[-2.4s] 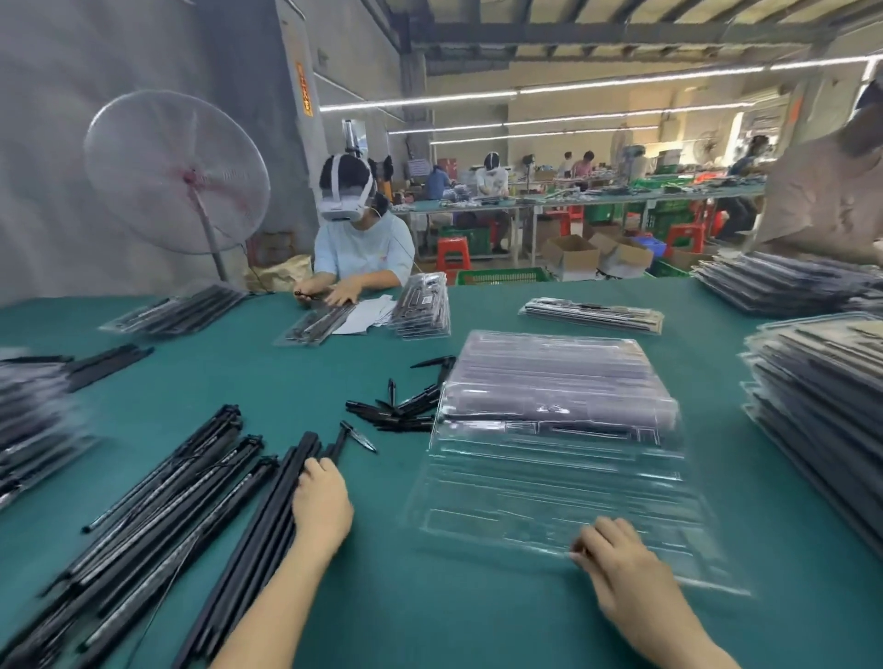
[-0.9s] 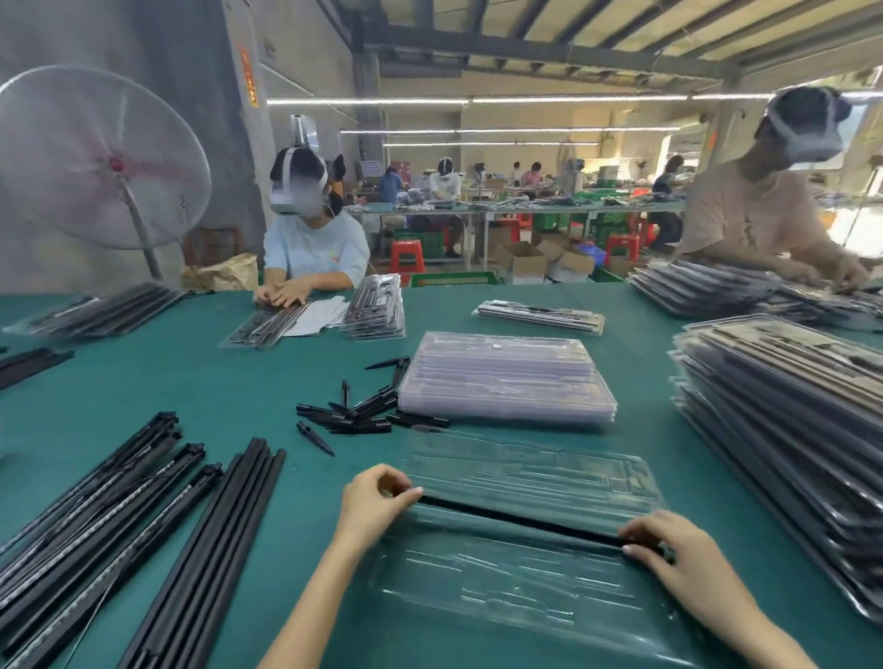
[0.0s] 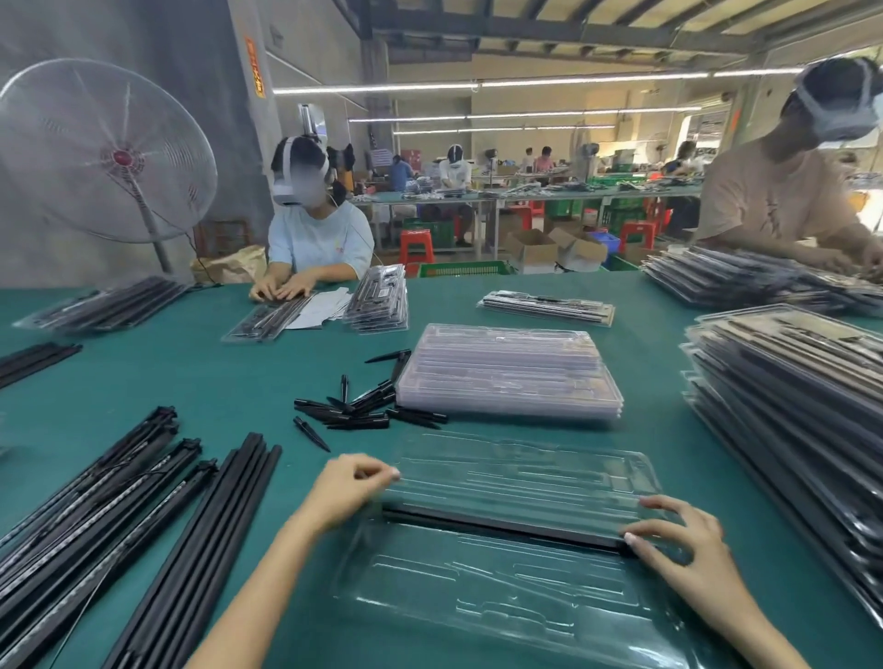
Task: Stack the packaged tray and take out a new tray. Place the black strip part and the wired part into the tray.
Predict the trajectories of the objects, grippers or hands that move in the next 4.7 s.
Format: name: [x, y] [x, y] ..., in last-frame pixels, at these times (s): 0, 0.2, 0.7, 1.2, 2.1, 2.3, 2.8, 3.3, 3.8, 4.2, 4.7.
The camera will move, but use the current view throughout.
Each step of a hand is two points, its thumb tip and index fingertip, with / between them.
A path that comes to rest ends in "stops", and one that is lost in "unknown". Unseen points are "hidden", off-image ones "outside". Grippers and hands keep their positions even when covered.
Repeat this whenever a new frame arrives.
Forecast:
short black pointed stake: [310, 433] [310, 433] [363, 412] [577, 576] stops
black light strip assembly with cable: [86, 532] [86, 532] [86, 532] [86, 532] [86, 532] [86, 532] [86, 532] [16, 598] [258, 404] [529, 424] [533, 527]
left hand: [396, 474]/[399, 477] [328, 456]/[331, 433] [347, 436]/[341, 422] [545, 551]/[567, 546] [498, 537]/[508, 510] [341, 494]/[346, 476] [150, 534]/[116, 532] [94, 514]/[56, 556] [291, 324]/[283, 369] [359, 383]/[380, 375] [411, 475]/[414, 473]
right hand: [623, 548]/[616, 543] [657, 525]/[641, 520] [647, 522]/[633, 526] [655, 523]/[641, 529] [662, 524]/[646, 530] [656, 524]/[641, 531] [654, 522]/[640, 526] [630, 479]/[626, 468] outside [765, 423]/[706, 458] [693, 572]/[681, 564]

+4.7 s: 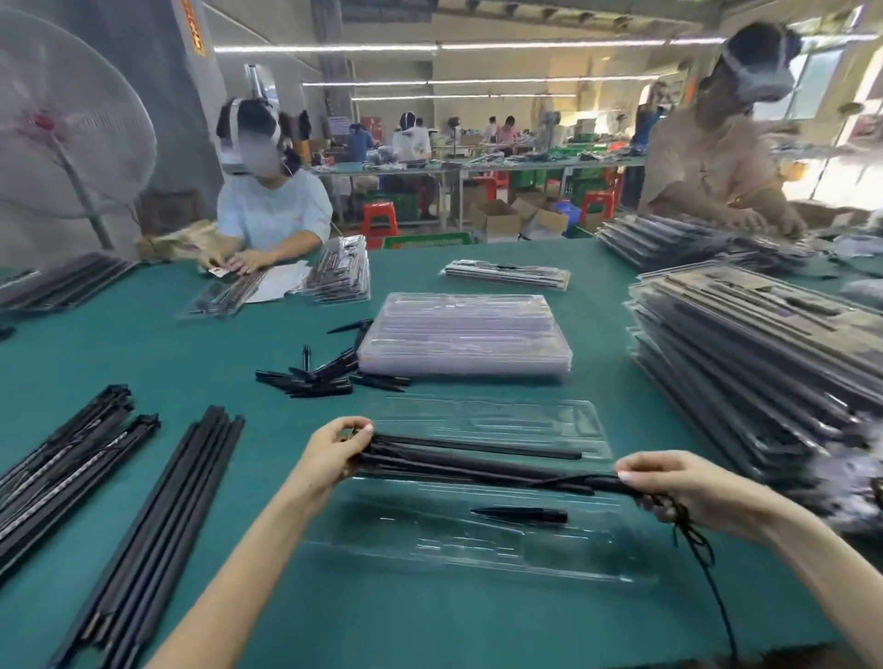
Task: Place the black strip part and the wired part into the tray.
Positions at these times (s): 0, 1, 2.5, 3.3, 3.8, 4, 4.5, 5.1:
black light strip assembly with cable: [486, 469] [483, 463] [470, 489] [463, 500] stops
left hand: [372, 431]/[375, 429] [348, 442]/[353, 445] [332, 493]/[369, 479] [417, 512]/[429, 508] [420, 514]/[431, 457] [423, 507]/[432, 462] [414, 472]/[433, 452] [426, 477]/[441, 446]
right hand: [621, 493]/[613, 489] [609, 462]/[607, 465] [599, 499]/[618, 496] [597, 517]/[611, 512] [605, 512]/[601, 507] [601, 518]/[594, 510] [575, 507]/[582, 509] [592, 473]/[590, 481]

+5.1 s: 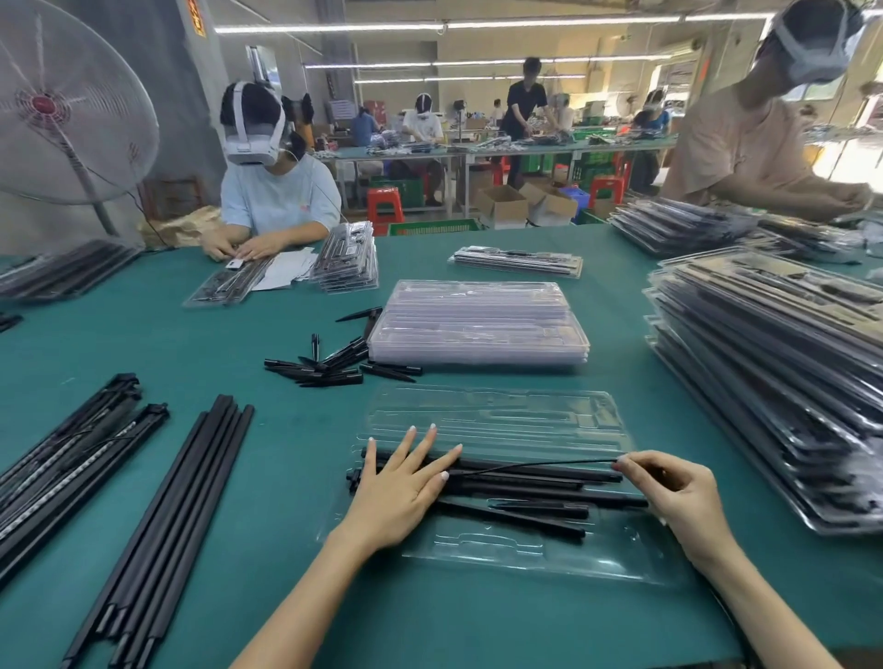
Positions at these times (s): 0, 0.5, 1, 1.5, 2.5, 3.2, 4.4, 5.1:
left hand: [442, 470]/[457, 439] [448, 469]/[467, 451] [448, 474]/[458, 472] [452, 482]/[460, 479] [508, 479]/[513, 438] [553, 490]/[558, 466] [235, 464]/[238, 450] [402, 484]/[407, 459]
right hand: [616, 468]/[614, 476] [629, 477]/[637, 456] [629, 474]/[634, 473] [632, 474]/[637, 470] [628, 485]/[625, 474] [647, 501]/[672, 501] [634, 467]/[626, 452] [643, 476]/[652, 477]

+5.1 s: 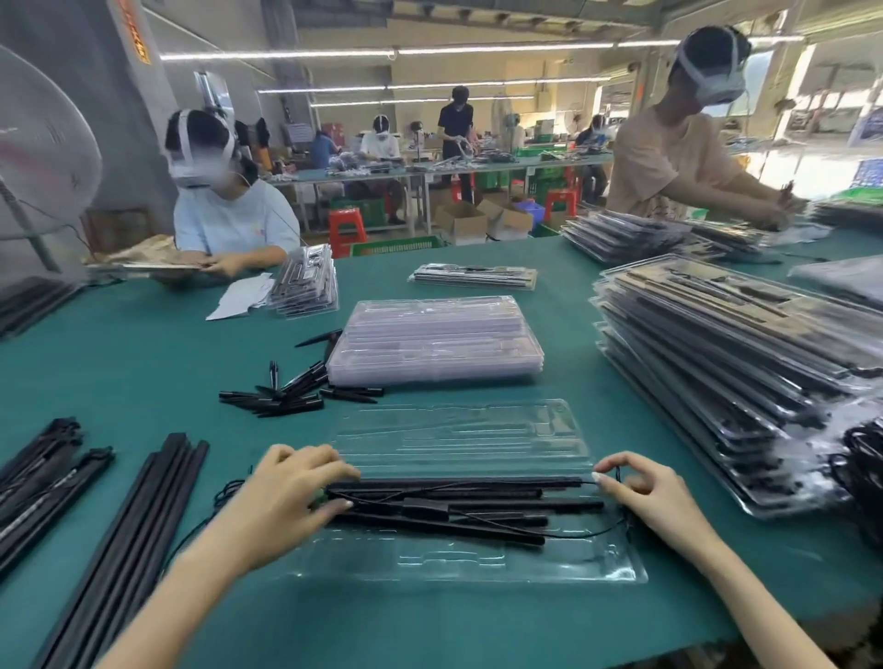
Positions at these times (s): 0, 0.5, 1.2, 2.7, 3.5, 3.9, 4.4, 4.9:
left hand: [358, 509]/[364, 483] [440, 497]/[448, 484] [465, 552]/[466, 548] [475, 496]/[477, 447] [522, 550]/[516, 482] [522, 546]/[527, 486] [523, 549]/[536, 496] [523, 550]/[530, 490]
right hand: [593, 478]/[602, 478] [595, 478]/[601, 480] [596, 477]/[603, 480] [606, 497]/[595, 491] [630, 498]/[610, 487] [614, 482]/[592, 483] [602, 525]/[595, 532] [571, 532]/[585, 534]

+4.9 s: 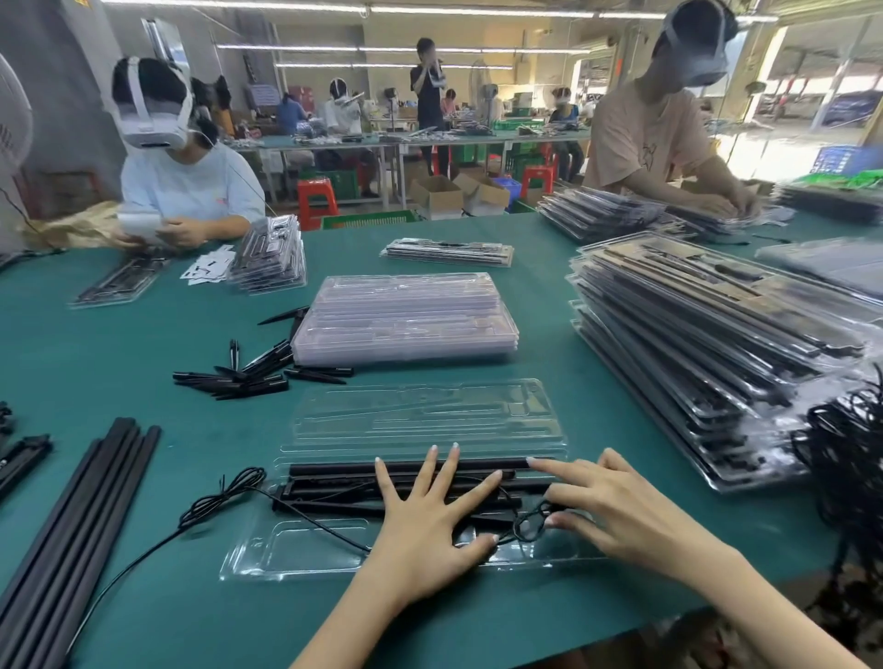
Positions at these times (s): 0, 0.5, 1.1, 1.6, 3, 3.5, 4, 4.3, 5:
left hand: [496, 532]/[504, 472] [498, 530]/[497, 467] [498, 529]/[484, 450] [497, 530]/[484, 457] [555, 526]/[545, 467] [548, 524]/[545, 465] [544, 559]/[546, 524] [519, 498]/[539, 462] [512, 517]/[530, 461]
right hand: [545, 514]/[558, 515] [562, 509]/[553, 463] [590, 494]/[562, 500] [604, 496]/[561, 472] [633, 487]/[593, 482] [568, 480]/[565, 438] [564, 523]/[562, 481] [544, 524]/[576, 514] [533, 544]/[522, 495]

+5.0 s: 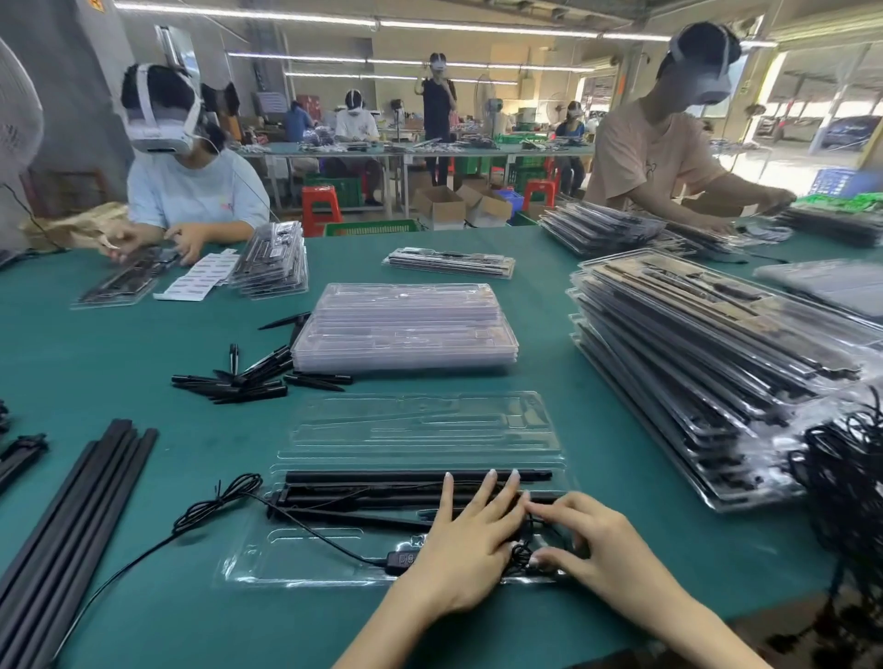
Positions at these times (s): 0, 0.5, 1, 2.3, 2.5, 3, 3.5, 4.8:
left hand: [508, 531]/[527, 475] [491, 535]/[517, 502] [507, 586]/[509, 573] [509, 640]/[519, 582] [511, 642]/[523, 585] [526, 535]/[511, 539] [396, 469]/[398, 423] [488, 560]/[486, 547]
right hand: [529, 560]/[519, 509] [523, 560]/[527, 540] [519, 566]/[536, 549] [518, 498]/[497, 473] [534, 512]/[493, 496] [527, 545]/[501, 504] [531, 546]/[504, 509] [527, 554]/[499, 517]

